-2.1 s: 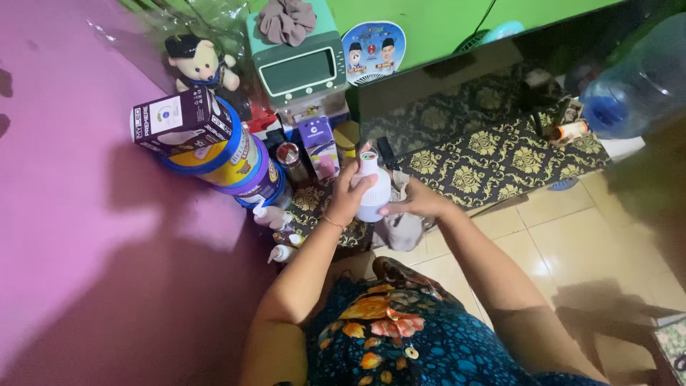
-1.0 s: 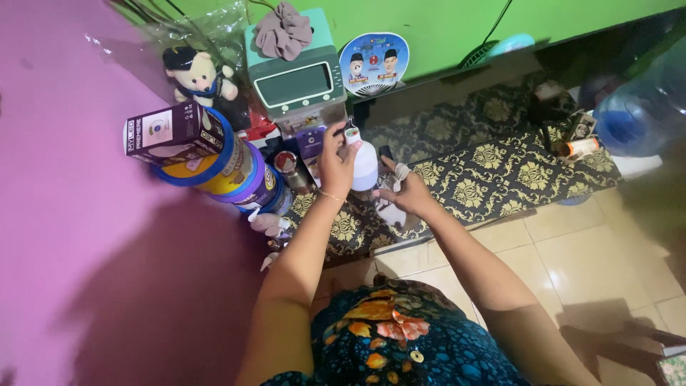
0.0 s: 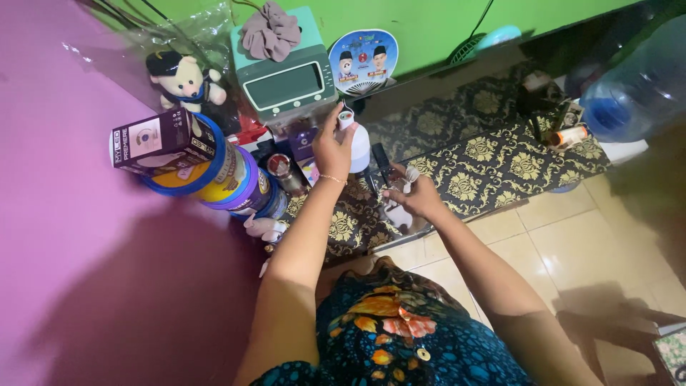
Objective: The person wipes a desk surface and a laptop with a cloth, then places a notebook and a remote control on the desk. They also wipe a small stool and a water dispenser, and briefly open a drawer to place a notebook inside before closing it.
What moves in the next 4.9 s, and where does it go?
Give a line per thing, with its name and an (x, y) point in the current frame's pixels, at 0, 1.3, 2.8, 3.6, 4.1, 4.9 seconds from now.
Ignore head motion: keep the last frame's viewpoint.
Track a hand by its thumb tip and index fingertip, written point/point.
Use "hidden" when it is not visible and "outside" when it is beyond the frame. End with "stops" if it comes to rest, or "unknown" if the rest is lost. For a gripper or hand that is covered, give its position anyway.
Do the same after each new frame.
white LED light bulb: (355, 144) (365, 145) (360, 141) (359, 107) stops
grey cleaning cloth: (400, 213) (408, 214) (408, 213) (414, 217) (430, 232) (567, 307)
left hand: (355, 126)/(341, 104) (363, 117)/(349, 89) (363, 119)/(343, 95) (375, 195)/(352, 183) (429, 232)/(427, 224) (559, 307)/(558, 291)
right hand: (385, 195)/(392, 164) (394, 195)/(402, 166) (396, 194)/(404, 165) (428, 186)/(427, 185) (450, 211)/(441, 208) (581, 312)/(593, 288)

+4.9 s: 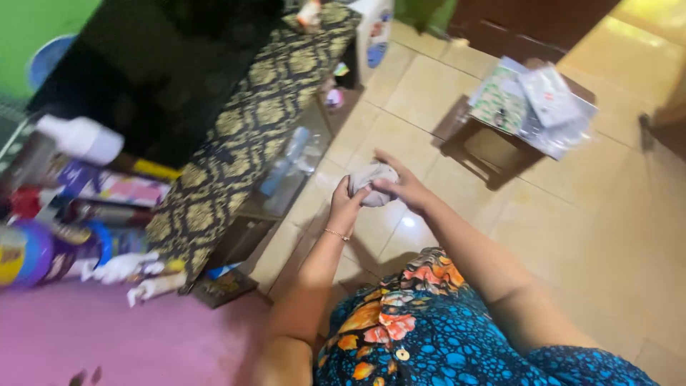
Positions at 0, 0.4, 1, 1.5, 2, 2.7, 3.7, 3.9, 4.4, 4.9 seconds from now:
grey cleaning cloth: (372, 183) (508, 157) (543, 164) (561, 143) (583, 116) (550, 122) (451, 176) (452, 185) (455, 189) (453, 178)
plastic-wrapped white envelope-style notebook: (550, 96) (550, 96) (550, 96) (562, 99) (568, 96) (417, 147) (360, 153) (373, 156) (380, 142) (338, 147)
left hand: (369, 187)/(363, 173) (480, 159)/(476, 144) (510, 133)/(506, 126) (505, 128)/(500, 123) (514, 119)/(510, 133) (428, 156)/(427, 148) (362, 193)/(359, 177) (346, 196)/(351, 182) (351, 186)/(333, 176) (346, 181)/(345, 166)
right hand: (375, 183)/(377, 154) (524, 146)/(522, 143) (545, 143)/(560, 133) (564, 132)/(566, 136) (593, 101)/(595, 99) (557, 108)/(562, 96) (424, 152)/(414, 154) (426, 176)/(415, 174) (427, 178)/(415, 170) (422, 172)/(425, 159)

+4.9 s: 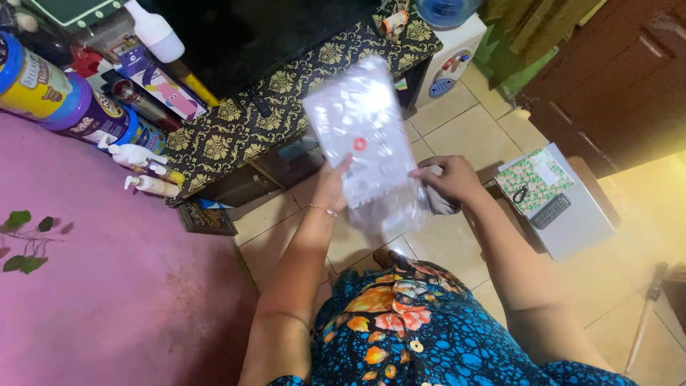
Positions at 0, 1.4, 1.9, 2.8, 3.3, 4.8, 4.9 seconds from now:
grey cleaning cloth: (439, 196) (438, 191) (393, 198) (275, 177) (277, 168) (311, 158) (329, 164)
plastic-wrapped white envelope-style notebook: (359, 134) (371, 146) (348, 155) (242, 153) (234, 131) (235, 125) (235, 125)
left hand: (351, 157)/(356, 146) (360, 168)/(354, 152) (323, 181)/(309, 168) (239, 170)/(230, 160) (234, 149)/(220, 142) (290, 143)/(281, 131) (308, 145)/(300, 131)
right hand: (416, 178)/(424, 171) (430, 154)/(423, 161) (371, 179)/(364, 166) (260, 165)/(258, 145) (262, 161)/(261, 144) (309, 146)/(315, 126) (328, 149)/(336, 128)

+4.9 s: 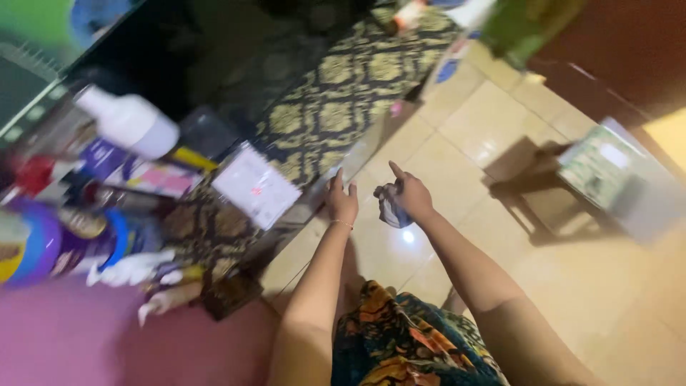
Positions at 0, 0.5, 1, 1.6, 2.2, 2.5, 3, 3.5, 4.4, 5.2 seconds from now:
grey cleaning cloth: (392, 206) (542, 227) (602, 219) (550, 199) (574, 194) (579, 200) (523, 223) (410, 248) (325, 211) (276, 222)
green floral notebook: (600, 167) (600, 167) (600, 167) (597, 166) (615, 159) (599, 149) (484, 158) (336, 201) (232, 228) (232, 220)
small black-handled nippers: (606, 181) (606, 181) (606, 181) (582, 183) (598, 177) (590, 174) (510, 188) (383, 218) (304, 183) (258, 195)
left hand: (354, 182)/(341, 166) (473, 188)/(469, 169) (546, 188)/(543, 171) (532, 189)/(527, 175) (528, 187)/(522, 177) (525, 183)/(515, 176) (463, 180)/(456, 171) (325, 232)/(321, 222) (227, 251)/(223, 248) (222, 242)/(218, 241)
right hand: (388, 187)/(391, 158) (551, 203)/(560, 189) (605, 198)/(620, 185) (587, 190)/(571, 196) (603, 189)/(590, 181) (603, 184)/(594, 178) (523, 192)/(518, 193) (398, 219)/(397, 223) (310, 182)/(305, 184) (267, 196)/(265, 196)

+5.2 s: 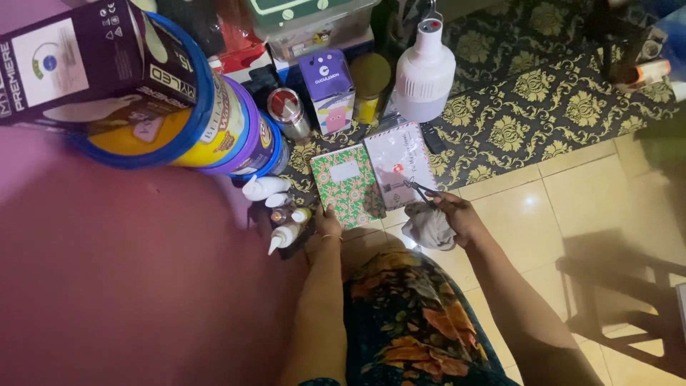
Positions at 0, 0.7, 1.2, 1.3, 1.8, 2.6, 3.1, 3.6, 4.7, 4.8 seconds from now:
grey cleaning cloth: (429, 226) (399, 234) (402, 228) (408, 228) (427, 235) (481, 253) (614, 352) outside outside outside
green floral notebook: (347, 187) (372, 169) stops
small black-handled nippers: (421, 191) (387, 197) (360, 163) (356, 154) (344, 140) hidden hidden hidden hidden hidden
left hand: (332, 203)/(326, 199) (373, 193)/(363, 179) (355, 157)/(351, 152) (349, 147)/(348, 142) (345, 139)/(345, 131) (431, 194)/(430, 183) (558, 271)/(556, 259) (642, 337)/(638, 327) outside outside
right hand: (435, 199)/(428, 196) (398, 204)/(391, 197) (401, 201)/(396, 188) (408, 202)/(403, 188) (431, 210)/(427, 195) (494, 229)/(487, 221) (649, 337)/(638, 326) outside outside outside

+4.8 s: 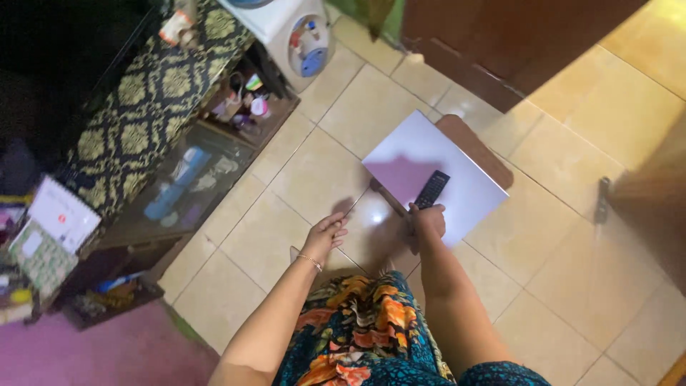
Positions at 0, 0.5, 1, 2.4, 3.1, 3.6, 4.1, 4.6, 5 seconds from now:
grey cleaning cloth: (412, 238) (376, 247) (278, 300) outside outside (48, 272) (120, 237) (158, 172) (158, 173)
black remote control: (431, 190) (380, 197) (224, 264) outside (6, 290) (38, 246) (83, 205) (118, 145) (112, 149)
left hand: (339, 223)/(343, 216) (341, 234)/(341, 223) (224, 260)/(238, 252) outside/(11, 300) (8, 289)/(24, 272) (42, 244)/(61, 239) (99, 202)/(108, 199) (118, 179)/(125, 172) (112, 176)/(123, 172)
right hand: (410, 205)/(436, 211) (373, 221)/(381, 216) (256, 280)/(262, 273) outside outside (36, 257)/(37, 233) (97, 216)/(108, 215) (136, 150)/(148, 152) (127, 155)/(137, 149)

